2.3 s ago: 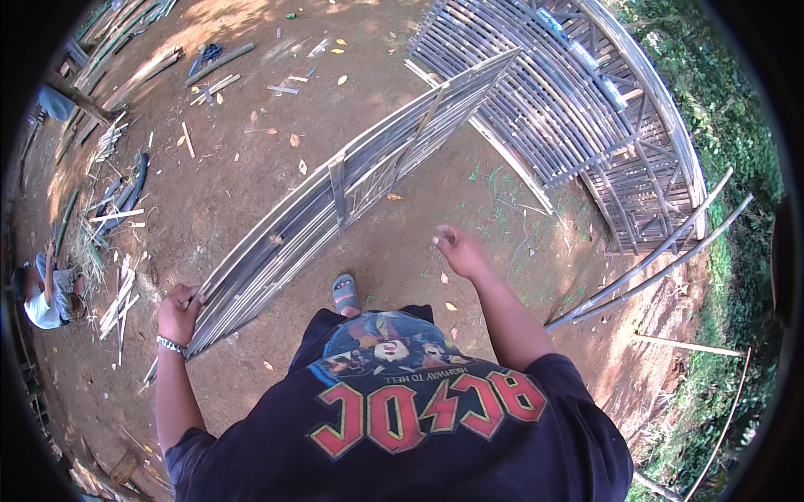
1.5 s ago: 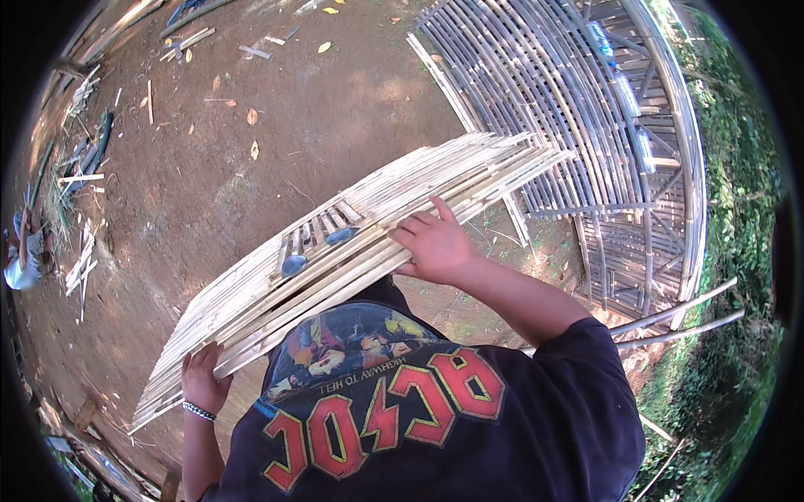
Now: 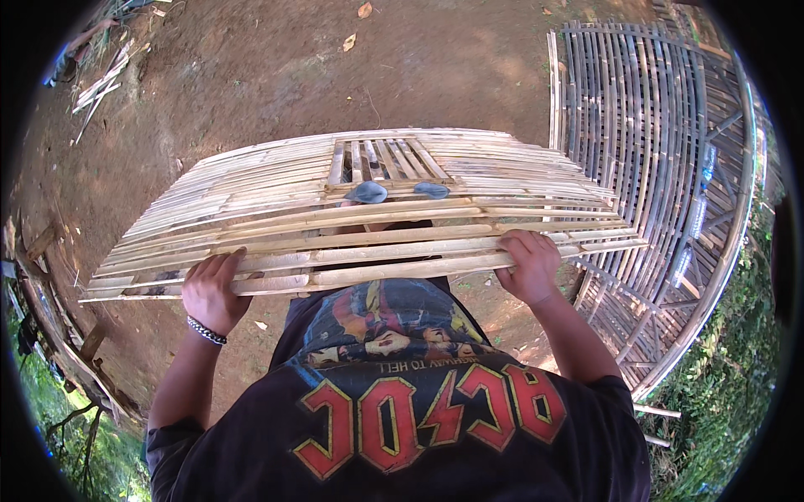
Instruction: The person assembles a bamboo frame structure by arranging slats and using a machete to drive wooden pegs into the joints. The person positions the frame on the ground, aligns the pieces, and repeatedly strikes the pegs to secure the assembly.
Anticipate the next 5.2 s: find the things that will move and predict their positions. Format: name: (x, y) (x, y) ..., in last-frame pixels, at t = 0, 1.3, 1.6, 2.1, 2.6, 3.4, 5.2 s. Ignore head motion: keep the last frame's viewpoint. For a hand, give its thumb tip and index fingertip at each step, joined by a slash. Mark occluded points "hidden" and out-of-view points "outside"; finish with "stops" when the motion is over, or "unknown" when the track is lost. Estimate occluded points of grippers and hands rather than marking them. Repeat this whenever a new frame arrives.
large bamboo slat panel: (377, 207) (366, 195) (365, 195) (365, 193) (362, 204) (363, 205) (364, 43)
small hinged bamboo door: (384, 163) (375, 154) (375, 154) (375, 151) (374, 149) (372, 147) (369, 78)
left hand: (253, 275)/(241, 248) (248, 275)/(234, 254) (247, 275)/(233, 254) (248, 282)/(234, 264) (247, 292)/(240, 279) (246, 293)/(237, 279) (224, 8)/outside
right hand: (500, 263)/(503, 247) (497, 259)/(497, 241) (498, 260)/(499, 240) (498, 268)/(500, 246) (487, 284)/(495, 260) (485, 279)/(493, 257) outside

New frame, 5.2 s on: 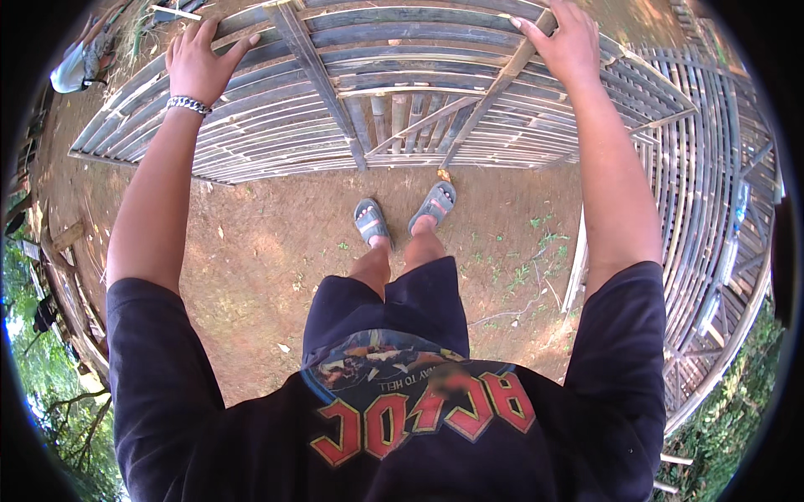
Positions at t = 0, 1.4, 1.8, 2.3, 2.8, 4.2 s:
large bamboo slat panel: (396, 94) (411, 94) (443, 128) stops
small hinged bamboo door: (408, 123) (419, 102) (414, 104) (414, 104) (414, 104) (447, 113)
left hand: (249, 42)/(216, 17) (280, 12)/outside (356, 195)/(342, 169) (367, 223)/(355, 210) (416, 169)/(382, 150) (438, 174)/(413, 153)
right hand: (522, 24)/(544, 2) (472, 297)/(485, 290) (431, 228)/(438, 216) (470, 219)/(478, 213) (440, 157)/(437, 149) (463, 161)/(459, 155)

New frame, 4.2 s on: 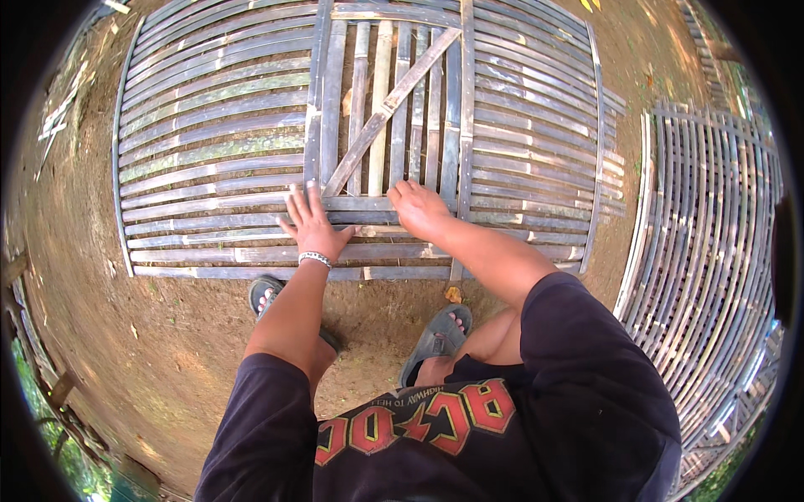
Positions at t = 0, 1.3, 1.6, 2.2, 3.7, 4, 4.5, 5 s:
small hinged bamboo door: (391, 107) (371, 105) (357, 104) (340, 109) (311, 117) (307, 117) stops
left hand: (354, 231)/(313, 185) (364, 211)/(357, 191) (348, 211)/(341, 193) (330, 213)/(325, 196) (307, 212)/(299, 195) (303, 213)/(297, 196) (299, 213)/(295, 196) (294, 216)/(289, 199)
right hand: (402, 211)/(396, 198) (420, 214)/(440, 204) (403, 214)/(424, 204) (385, 215)/(405, 205) unknown

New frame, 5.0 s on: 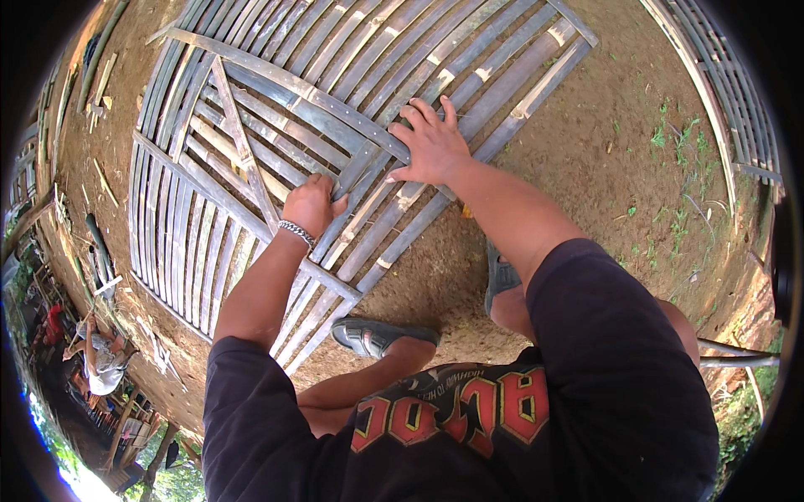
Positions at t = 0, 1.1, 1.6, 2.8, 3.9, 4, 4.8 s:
small hinged bamboo door: (249, 141) (253, 157) (253, 157) (259, 156) (162, 202) (145, 186) (123, 122)
left hand: (343, 198)/(325, 191) (338, 229)/(286, 223) (341, 230)/(290, 223) (349, 235)/(284, 242) (191, 276)/(163, 286) (153, 263)/(127, 279) (81, 184)/(60, 211)
right hand: (394, 176)/(395, 127) (382, 164)/(354, 127) (376, 183)/(354, 157) (385, 177)/(367, 165) (164, 178)/(160, 146) (123, 168)/(121, 137) (507, 122)/(510, 99)

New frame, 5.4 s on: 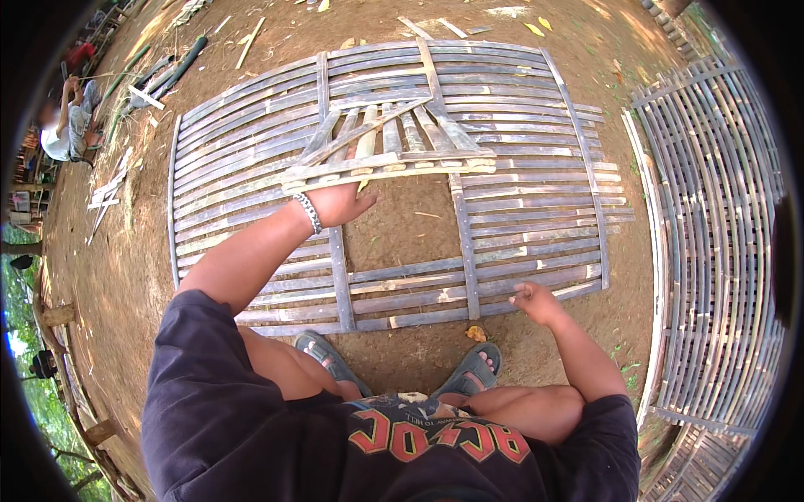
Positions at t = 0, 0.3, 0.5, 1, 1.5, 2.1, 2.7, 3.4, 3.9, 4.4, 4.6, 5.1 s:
small hinged bamboo door: (387, 138) (371, 49) (376, 39) stops
left hand: (373, 186)/(374, 146) (378, 62)/(350, 29) (363, 108)/(347, 80) (327, 238)/(321, 218) (387, 116)/(405, 115) (291, 130)/(306, 133) (341, 362)/(348, 359) (340, 366)/(343, 346) (341, 370)/(344, 346) (347, 373)/(349, 349) (349, 372)/(351, 350) (354, 369)/(352, 346)
right hand: (511, 301)/(518, 290) (511, 306)/(518, 294) (508, 305)/(515, 293) (505, 315)/(512, 303) (494, 312)/(500, 299) (502, 308)/(497, 301) (482, 311)/(487, 306) (482, 312)/(488, 308) (482, 315)/(488, 311) stops

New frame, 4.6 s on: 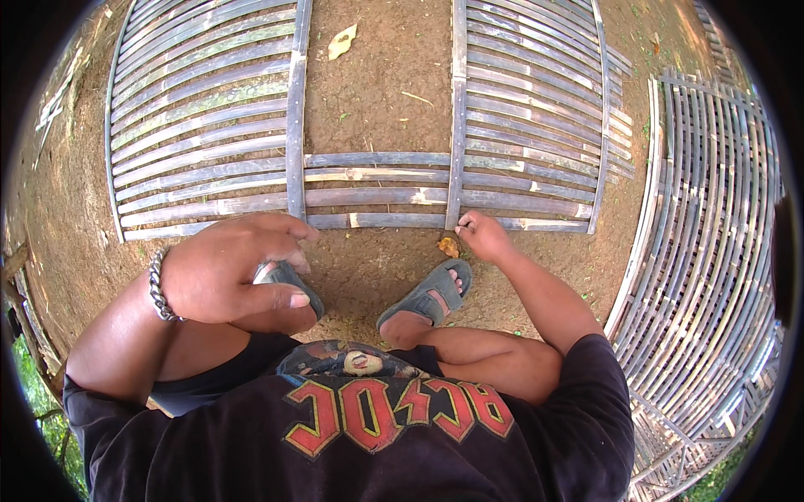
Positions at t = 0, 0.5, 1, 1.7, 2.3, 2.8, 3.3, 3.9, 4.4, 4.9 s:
left hand: (292, 304)/(295, 268) (298, 298)/(296, 261) (320, 291)/(312, 258) (329, 281)/(320, 261) (339, 279)/(332, 260) (318, 360)/(308, 340) (114, 321)/(129, 322) unknown
right hand: (457, 231)/(464, 227) (456, 230)/(462, 227) (460, 231)/(466, 229) (458, 230)/(465, 227) (460, 225)/(467, 222) (490, 305)/(493, 300) (576, 496)/(581, 474) (674, 380)/(670, 375) (694, 338)/(689, 334) (739, 254)/(733, 252)

